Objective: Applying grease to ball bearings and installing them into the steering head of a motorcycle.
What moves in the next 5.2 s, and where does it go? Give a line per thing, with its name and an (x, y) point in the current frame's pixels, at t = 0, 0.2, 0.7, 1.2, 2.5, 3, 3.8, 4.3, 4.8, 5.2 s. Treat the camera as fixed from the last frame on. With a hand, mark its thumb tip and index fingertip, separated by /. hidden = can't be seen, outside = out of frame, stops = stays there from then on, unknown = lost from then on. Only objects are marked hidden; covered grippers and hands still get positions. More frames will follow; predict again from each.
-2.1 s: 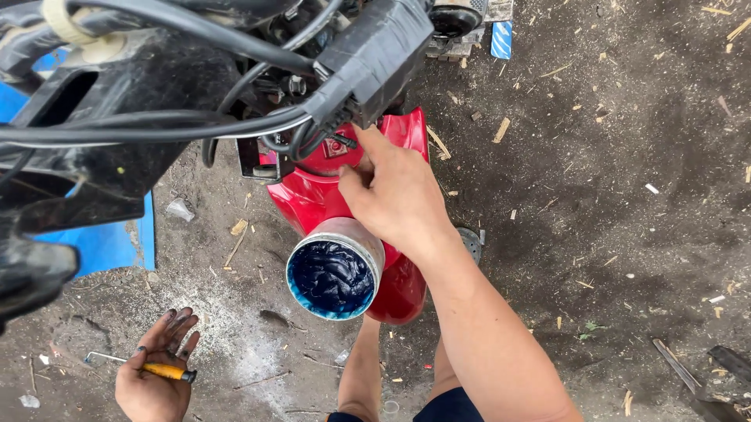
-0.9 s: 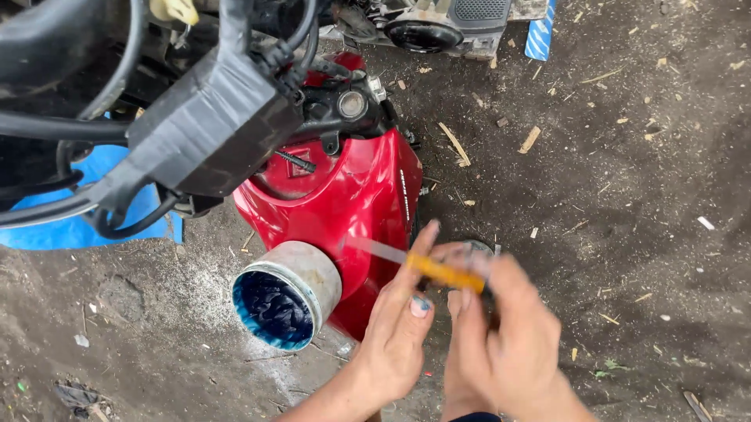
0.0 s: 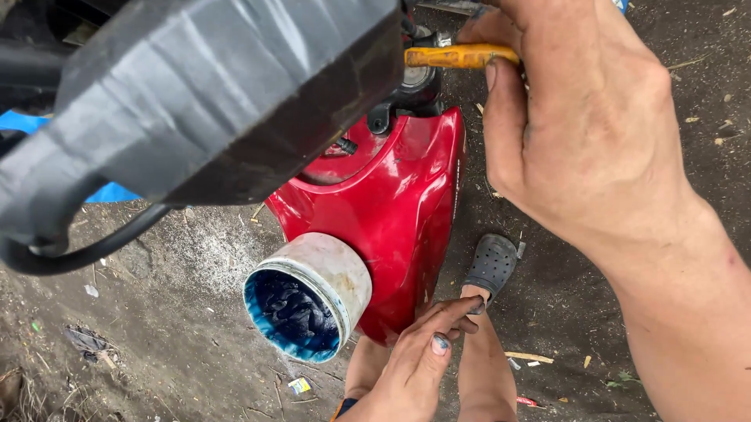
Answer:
yellow-handled screwdriver: (420, 56) (426, 52) (431, 27) (427, 39) (458, 34) (448, 28) (461, 356) (351, 416) outside outside
left hand: (444, 332)/(479, 303) (441, 332)/(476, 305) (435, 334)/(472, 311) (434, 336)/(472, 314) (440, 337)/(475, 321) (437, 340)/(475, 324) (440, 415)/(464, 324) outside/(411, 383) outside/(369, 407) outside
right hand: (513, 66)/outside (510, 61)/outside (526, 32)/outside (523, 37)/(514, 6) (551, 47)/(558, 11) (541, 29)/(545, 8) (492, 389)/(537, 365) (438, 421)/(463, 387) (438, 328)/(457, 299) (503, 321)/(506, 277)

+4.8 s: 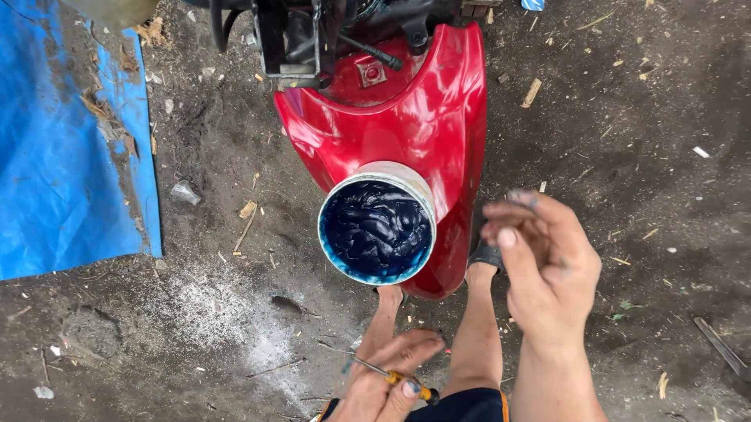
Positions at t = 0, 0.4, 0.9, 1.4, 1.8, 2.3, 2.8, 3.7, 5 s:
yellow-handled screwdriver: (393, 377) (488, 389) (682, 315) (708, 145) (616, 144) (550, 144) (576, 137) (557, 135) (514, 303)
left hand: (414, 376)/(442, 350) (524, 396)/(528, 368) (721, 294)/(707, 269) (729, 121)/(703, 85) (586, 73)/(583, 74) (564, 122)/(554, 102) (599, 114)/(581, 101) (574, 126)/(572, 106) (497, 310)/(484, 311)
right hand: (501, 236)/(516, 198) (562, 206)/(558, 162) (661, 64)/(617, 21) outside (551, 4)/outside (505, 40)/outside (519, 58)/outside (589, 63)/(533, 47) (593, 57)/(543, 46)

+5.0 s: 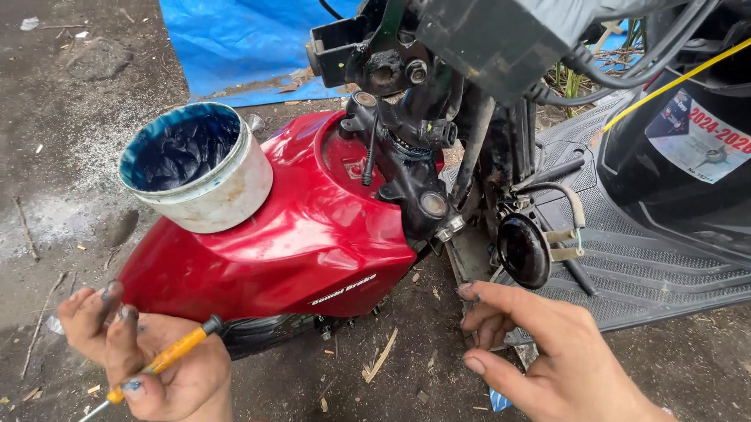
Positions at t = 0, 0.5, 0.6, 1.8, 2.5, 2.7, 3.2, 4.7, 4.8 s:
yellow-handled screwdriver: (153, 368) (129, 354) (126, 359) outside (396, 379) (390, 373) (389, 374) (383, 374) (382, 374)
left hand: (142, 348)/(140, 316) (125, 351)/(119, 290) (123, 355)/(116, 295) outside/(453, 416) (409, 383)/(431, 381) (405, 370)/(428, 377) (406, 371)/(426, 379) (402, 373)/(419, 376) (400, 372)/(418, 376)
right hand: (475, 362)/(467, 297) (466, 382)/(455, 306) (464, 382)/(452, 304) (466, 304)/(451, 239) (388, 205)/(376, 124) (386, 197)/(379, 118) (401, 203)/(393, 125) (376, 204)/(399, 140) (376, 203)/(400, 141)

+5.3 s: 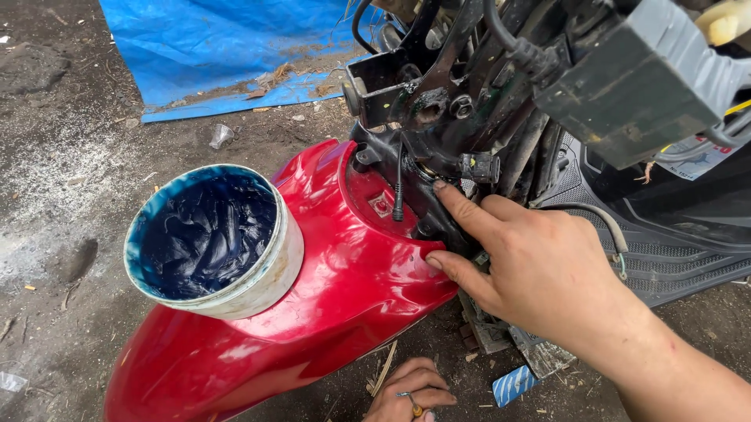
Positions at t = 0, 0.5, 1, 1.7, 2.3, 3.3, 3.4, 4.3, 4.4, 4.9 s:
right hand: (439, 254)/(450, 184) (415, 272)/(442, 183) (456, 277)/(495, 191) (445, 263)/(467, 183) (477, 249)/(481, 198) (451, 259)/(473, 189) (449, 258)/(472, 187) (436, 260)/(453, 181) (424, 259)/(447, 176) (394, 275)/(437, 174)

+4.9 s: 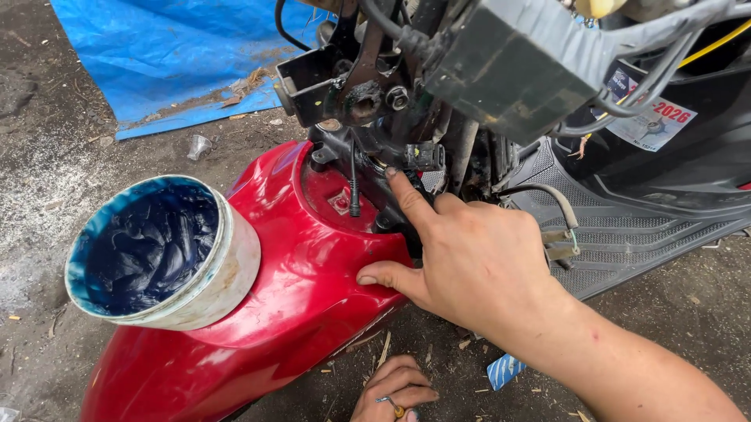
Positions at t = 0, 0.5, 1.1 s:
left hand: (424, 404)/(436, 401) (424, 402)/(438, 400) (431, 401)/(460, 382)
right hand: (364, 273)/(402, 169) (368, 276)/(401, 171) (462, 379)/(474, 325)

